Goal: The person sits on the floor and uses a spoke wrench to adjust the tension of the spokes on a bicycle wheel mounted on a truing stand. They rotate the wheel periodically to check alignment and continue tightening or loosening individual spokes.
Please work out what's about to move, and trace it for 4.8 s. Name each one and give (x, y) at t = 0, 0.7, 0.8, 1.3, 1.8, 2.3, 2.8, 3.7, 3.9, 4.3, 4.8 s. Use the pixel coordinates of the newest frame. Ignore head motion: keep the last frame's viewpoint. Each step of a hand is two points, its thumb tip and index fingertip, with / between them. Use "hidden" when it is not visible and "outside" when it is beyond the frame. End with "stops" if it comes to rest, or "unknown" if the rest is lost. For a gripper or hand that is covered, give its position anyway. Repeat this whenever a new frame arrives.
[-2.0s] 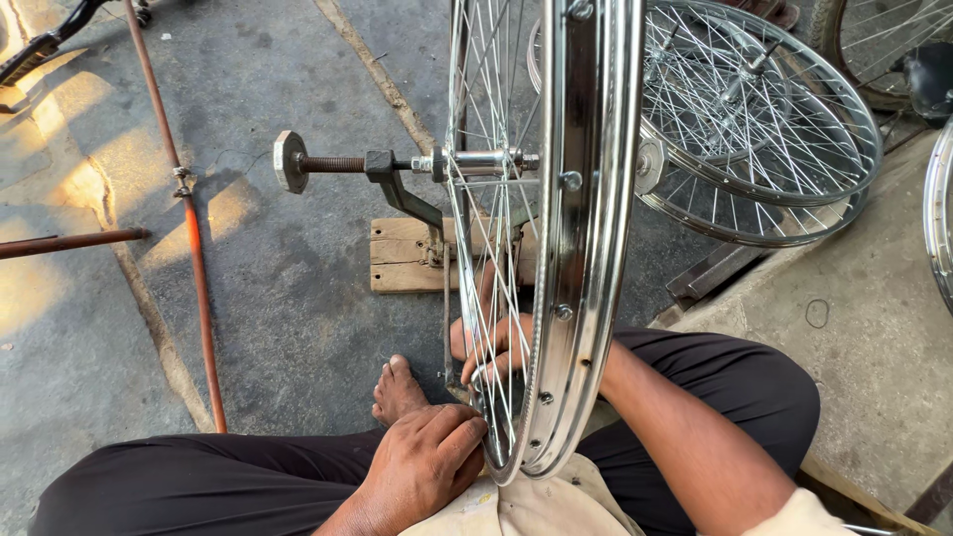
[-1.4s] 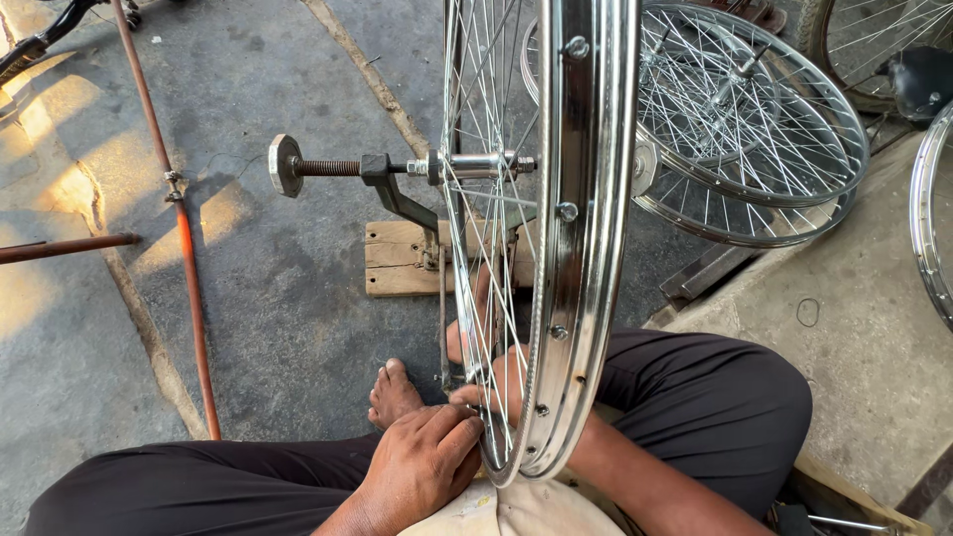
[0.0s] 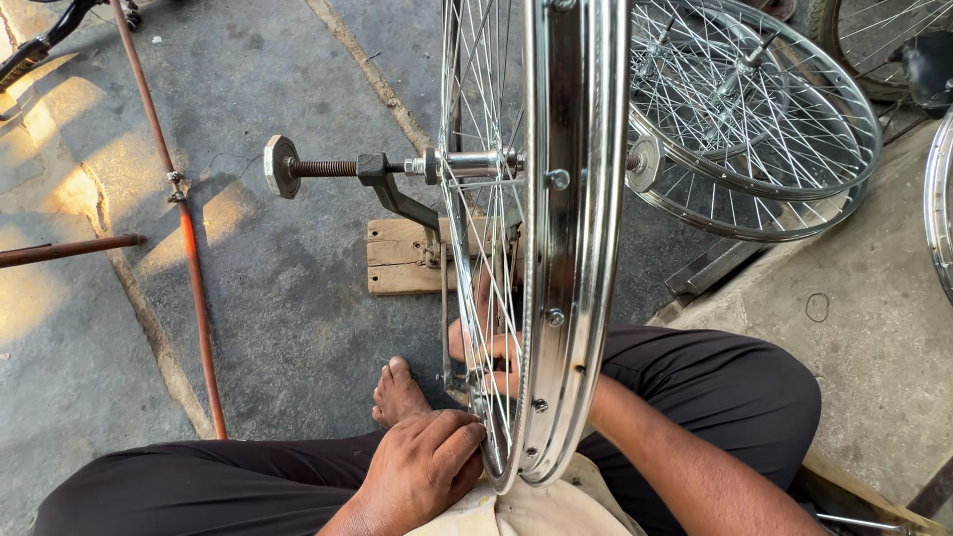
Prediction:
small round metal spoke wrench: (478, 390) (497, 330) (492, 333) (485, 354) (479, 352) (476, 352) (475, 352) (473, 344) stops
left hand: (480, 457)/(478, 429) (477, 466)/(482, 431) (483, 461)/(480, 429) (480, 453)/(479, 426) (481, 456)/(479, 428) (480, 459)/(477, 431) (481, 460)/(479, 433) (472, 474)/(485, 434) stops
right hand: (486, 384)/(474, 370) (474, 352)/(470, 339) (473, 354)/(471, 341) (468, 355)/(467, 350) (454, 365)/(463, 358) (479, 367)/(483, 352) (476, 360)/(471, 353) (471, 342)/(465, 335) (463, 349)/(461, 352) (462, 348)/(459, 352) (473, 351)/(462, 349)

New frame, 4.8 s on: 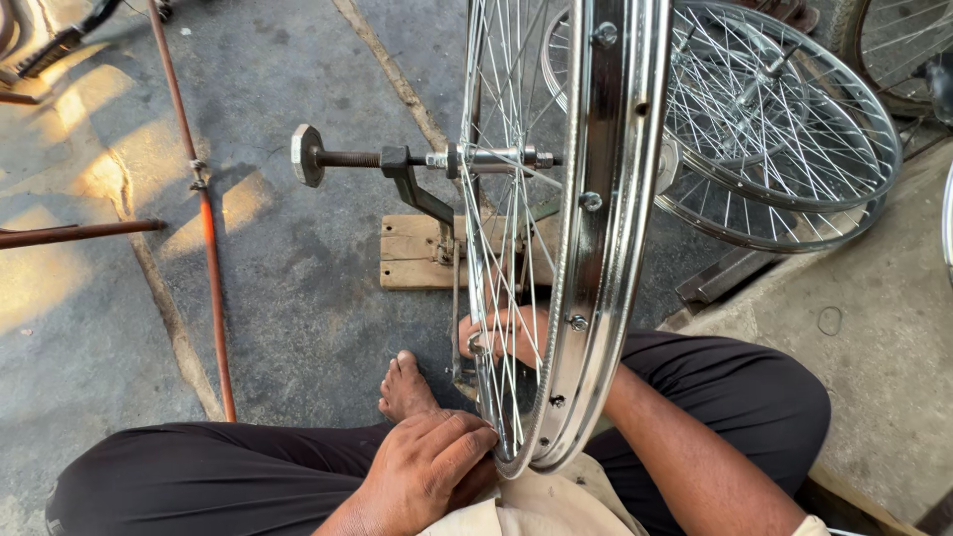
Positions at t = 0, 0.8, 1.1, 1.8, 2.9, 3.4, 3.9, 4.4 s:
small round metal spoke wrench: (478, 342) (488, 336) (483, 327) (490, 343) (484, 378) (486, 380) (495, 363) (504, 347)
left hand: (484, 469)/(491, 432) (485, 471)/(490, 435) (485, 469)/(489, 432) (478, 434)/(481, 405) (477, 430)/(479, 406) (481, 443)/(480, 415) (485, 450)/(482, 422) (488, 450)/(481, 415)
right hand: (481, 348)/(470, 346) (460, 351)/(466, 345) (462, 345)/(467, 327) (482, 350)/(478, 345) (484, 384)/(486, 373) (483, 376)/(480, 368) (483, 352)/(478, 348) (482, 358)/(478, 348)

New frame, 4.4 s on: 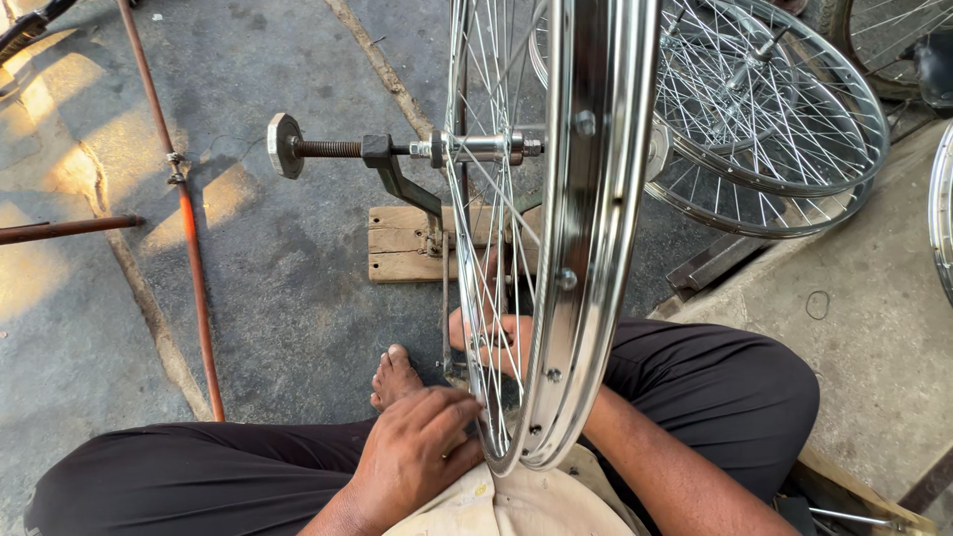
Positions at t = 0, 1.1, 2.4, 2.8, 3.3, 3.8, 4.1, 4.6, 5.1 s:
small round metal spoke wrench: (496, 338) (500, 337) (519, 332) (518, 334) (518, 334) (512, 334) (491, 336) (478, 339) (470, 344)
left hand: (481, 443)/(474, 408) (477, 437)/(478, 402) (496, 485)/(477, 446) (496, 486)/(478, 446) (496, 485)/(481, 450) (480, 466)/(477, 427) (486, 470)/(480, 432) stops
right hand: (474, 350)/(470, 340) (499, 337)/(496, 325) (524, 326)/(522, 317) (523, 329)/(519, 321) (524, 326)/(519, 317) (514, 328)/(509, 319) (485, 337)/(478, 331) (471, 343)/(467, 327) (466, 348)/(458, 341)

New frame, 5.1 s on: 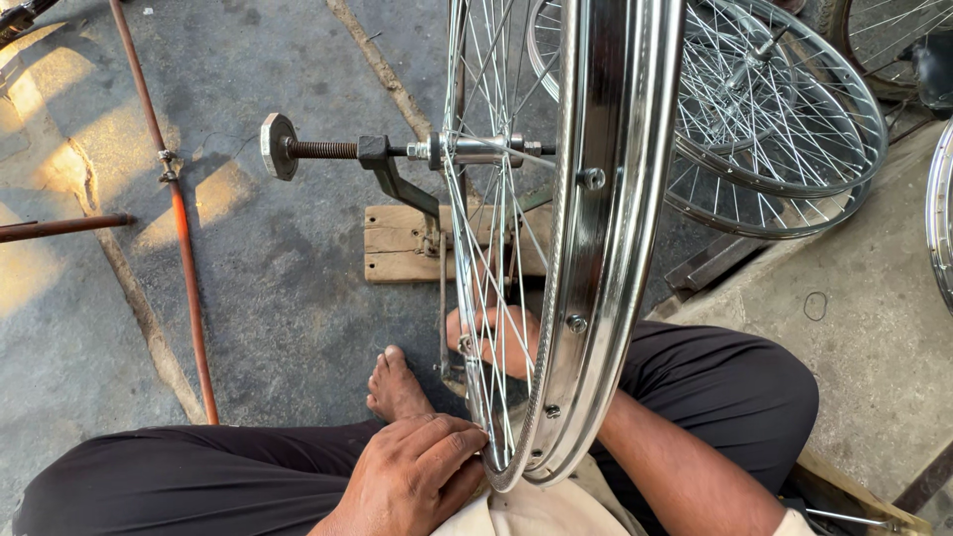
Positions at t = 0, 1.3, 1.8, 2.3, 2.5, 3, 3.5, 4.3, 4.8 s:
right hand: (463, 349)/(455, 342) (466, 343)/(461, 341) (459, 330)/(454, 322) (466, 344)/(460, 343) (465, 350)/(457, 346) (467, 352)/(465, 341) (470, 350)/(455, 340) (472, 343)/(467, 326) (468, 350)/(460, 337)

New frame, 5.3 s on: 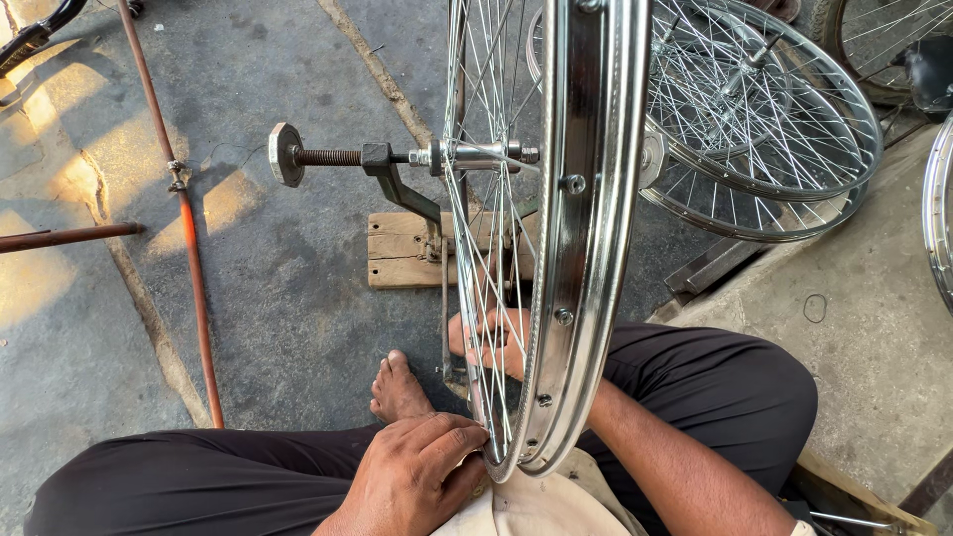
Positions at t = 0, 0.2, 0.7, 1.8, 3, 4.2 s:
small round metal spoke wrench: (479, 339) (471, 344) (470, 334) (477, 334) (480, 332) (483, 319)
right hand: (469, 357)/(469, 336) (469, 353)/(462, 340) (463, 338)/(454, 334) (463, 335)/(457, 332) (464, 355)/(461, 336) (469, 330)/(461, 321)

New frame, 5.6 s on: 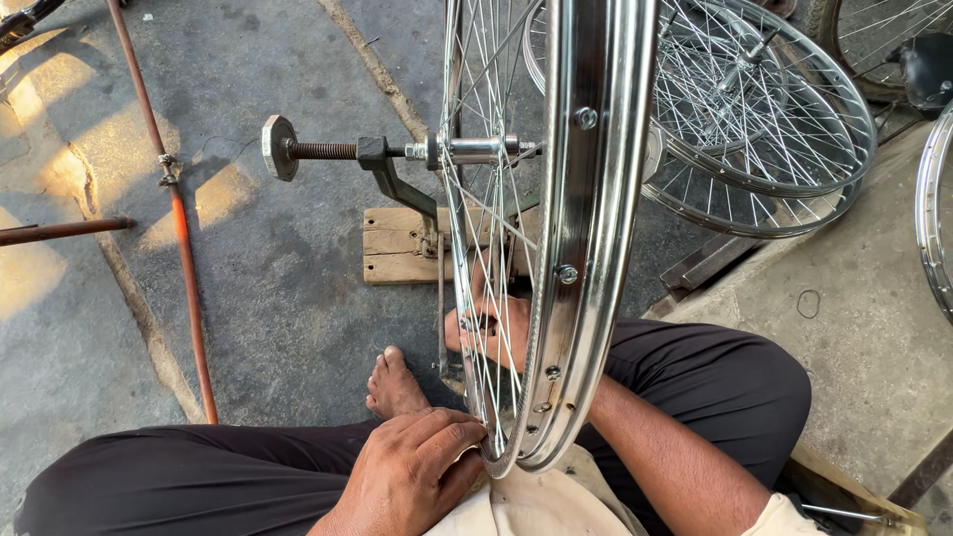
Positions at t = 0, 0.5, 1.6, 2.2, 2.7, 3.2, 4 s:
small round metal spoke wrench: (474, 323) (469, 323) (487, 298) stops
left hand: (479, 467)/(475, 431) (482, 467)/(476, 430) (472, 446)/(464, 411) (477, 451)/(470, 419) (476, 454)/(470, 420) (480, 464)/(473, 428) (462, 432)/(458, 387)
right hand: (461, 338)/(464, 317) (463, 334)/(453, 322) (471, 318)/(468, 304) (469, 317)/(466, 304) (464, 311)/(460, 299) stops

